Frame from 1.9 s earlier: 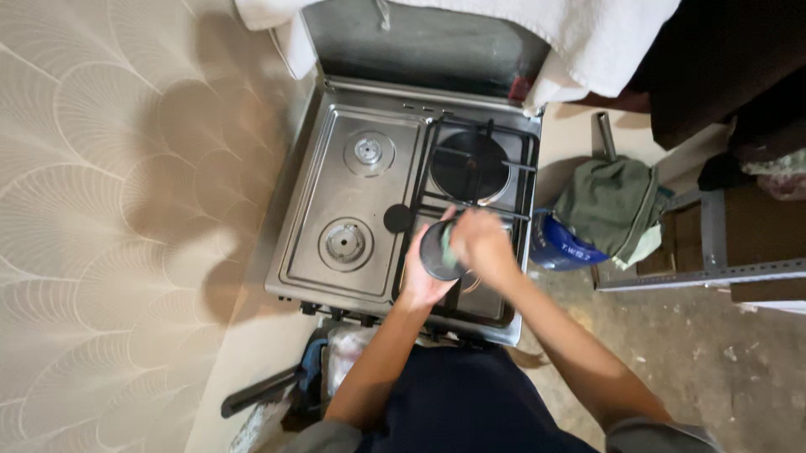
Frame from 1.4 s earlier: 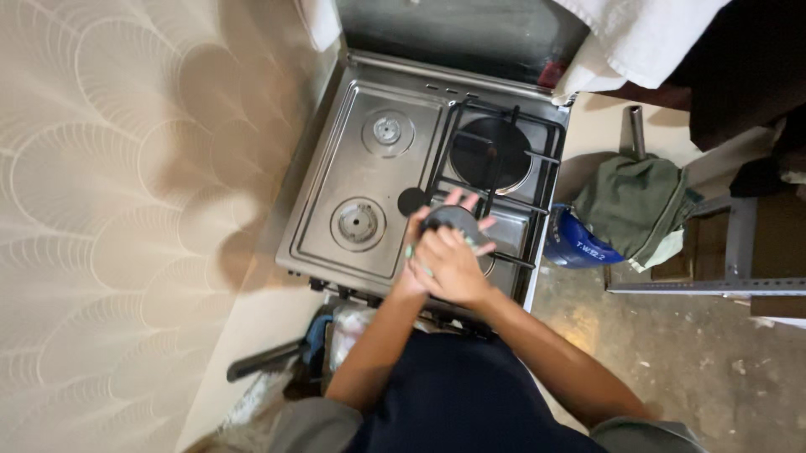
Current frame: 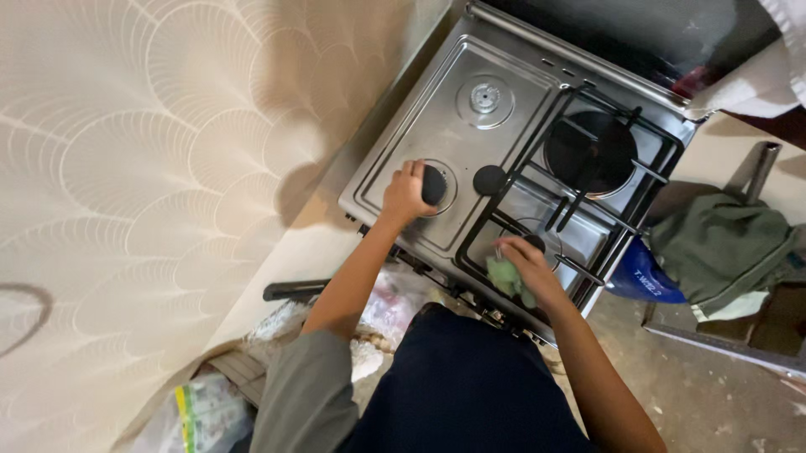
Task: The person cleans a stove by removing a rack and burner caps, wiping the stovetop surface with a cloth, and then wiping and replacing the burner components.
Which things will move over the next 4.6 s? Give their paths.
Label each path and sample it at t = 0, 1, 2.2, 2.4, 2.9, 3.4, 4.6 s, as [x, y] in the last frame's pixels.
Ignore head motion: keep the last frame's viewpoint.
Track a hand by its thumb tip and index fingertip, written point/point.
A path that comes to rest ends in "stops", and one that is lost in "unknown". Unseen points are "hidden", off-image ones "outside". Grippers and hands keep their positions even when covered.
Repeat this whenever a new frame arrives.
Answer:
green cloth: [510, 278] [524, 283] [468, 194] [461, 192] [573, 182] [575, 192] [522, 66]
large black burner cap: [428, 185] [415, 169] stops
medium black burner cap: [490, 180] [482, 173] hidden hidden [476, 194] [465, 64] [477, 72]
left hand: [433, 212]/[420, 162] [459, 198]/[476, 162] [438, 152]/[499, 140] [444, 151]/[514, 156] [478, 184]/[480, 183] [478, 97]/[458, 73] [488, 103]/[486, 46]
right hand: [502, 246]/[492, 247] [547, 256]/[528, 257] [455, 212]/[456, 185] [452, 198]/[462, 175] [605, 167]/[582, 159] [607, 181]/[589, 175] [513, 100]/[504, 69]

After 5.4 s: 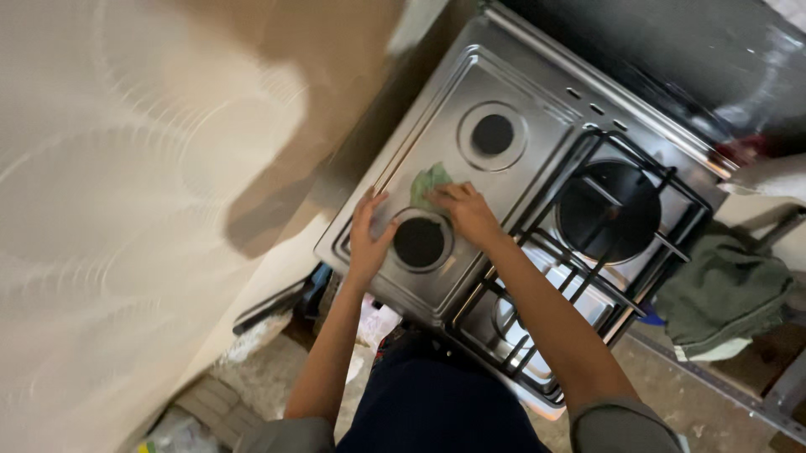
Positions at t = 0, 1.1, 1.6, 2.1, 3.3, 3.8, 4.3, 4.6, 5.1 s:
green cloth: [431, 187] [325, 229] [375, 185] [437, 83] [561, 63] [487, 14] [374, 156] [322, 230] [446, 302]
left hand: [396, 222]/[385, 193] [279, 294]/[266, 283] [294, 292]/[286, 282] [339, 229]/[310, 226] [322, 215]/[295, 209] [325, 217]/[301, 209] [322, 225]/[304, 215] [312, 248]/[299, 235] [396, 267]/[390, 248]
right hand: [451, 212]/[428, 195] [349, 226]/[337, 217] [373, 214]/[368, 191] [448, 95]/[449, 82] [537, 65]/[543, 70] [461, 25]/[469, 18] [362, 169]/[365, 155] [337, 257]/[319, 242] [463, 298]/[448, 283]

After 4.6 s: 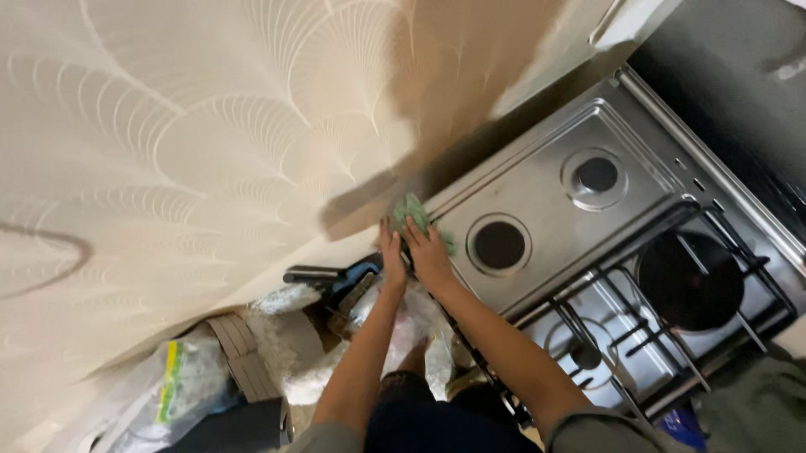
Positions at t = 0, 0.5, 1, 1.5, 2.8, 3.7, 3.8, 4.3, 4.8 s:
green cloth: [414, 218] [500, 331] [648, 415] [628, 397] [550, 293] [678, 289] [727, 274] [658, 270] outside
black metal stove rack: [646, 315] [646, 315] [646, 315] [626, 323] [566, 210] [573, 223] stops
left hand: [396, 231]/[385, 215] [468, 278]/[472, 258] [576, 291]/[574, 266] [583, 274]/[571, 266] [505, 176]/[500, 173] [512, 187]/[509, 176] [521, 191]/[518, 173] [553, 234]/[555, 211] [574, 277]/[587, 258]
right hand: [415, 247]/[407, 227] [517, 334]/[508, 314] [679, 401]/[671, 395] [645, 376]/[645, 383] [566, 271]/[575, 280] [710, 274]/[698, 280] [740, 273]/[743, 279] [639, 279]/[642, 257] [754, 441]/[754, 439]

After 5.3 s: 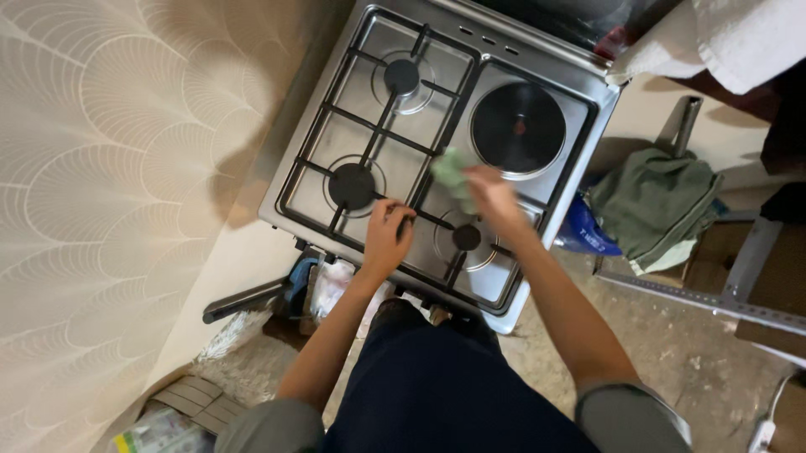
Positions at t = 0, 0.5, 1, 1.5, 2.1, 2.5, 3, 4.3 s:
green cloth: [453, 176] [488, 191] [544, 260] [442, 257] [365, 268] [385, 199] [381, 141] [406, 193]
left hand: [410, 225]/[412, 213] [366, 256]/[367, 244] [404, 250]/[406, 242] [434, 269]/[445, 248] [375, 259]/[366, 242] [367, 225]/[355, 202] [351, 221]/[345, 222] [352, 228]/[337, 223]
right hand: [473, 189]/[466, 178] [476, 184]/[486, 179] [561, 273]/[558, 260] [541, 269]/[538, 255] [512, 286]/[505, 279] [397, 194]/[389, 174] [385, 130]/[383, 121] [426, 195]/[410, 181]

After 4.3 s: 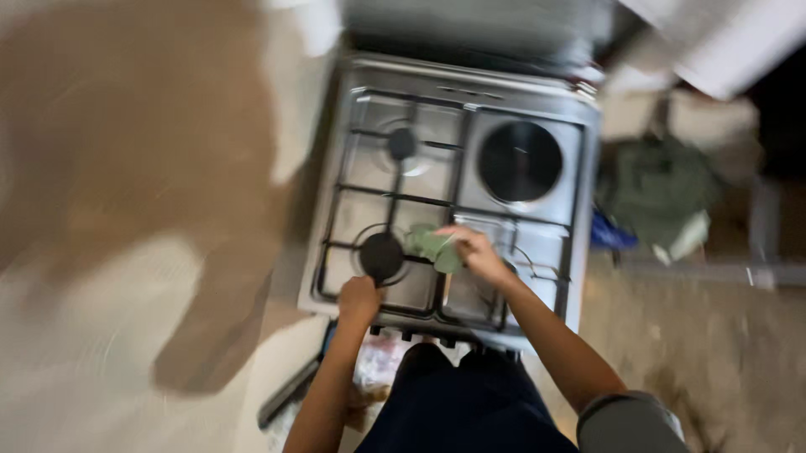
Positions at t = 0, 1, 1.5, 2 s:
green cloth: [436, 247] outside outside outside
left hand: [388, 290]/[373, 289] outside outside outside
right hand: [455, 245]/[437, 235] outside outside outside

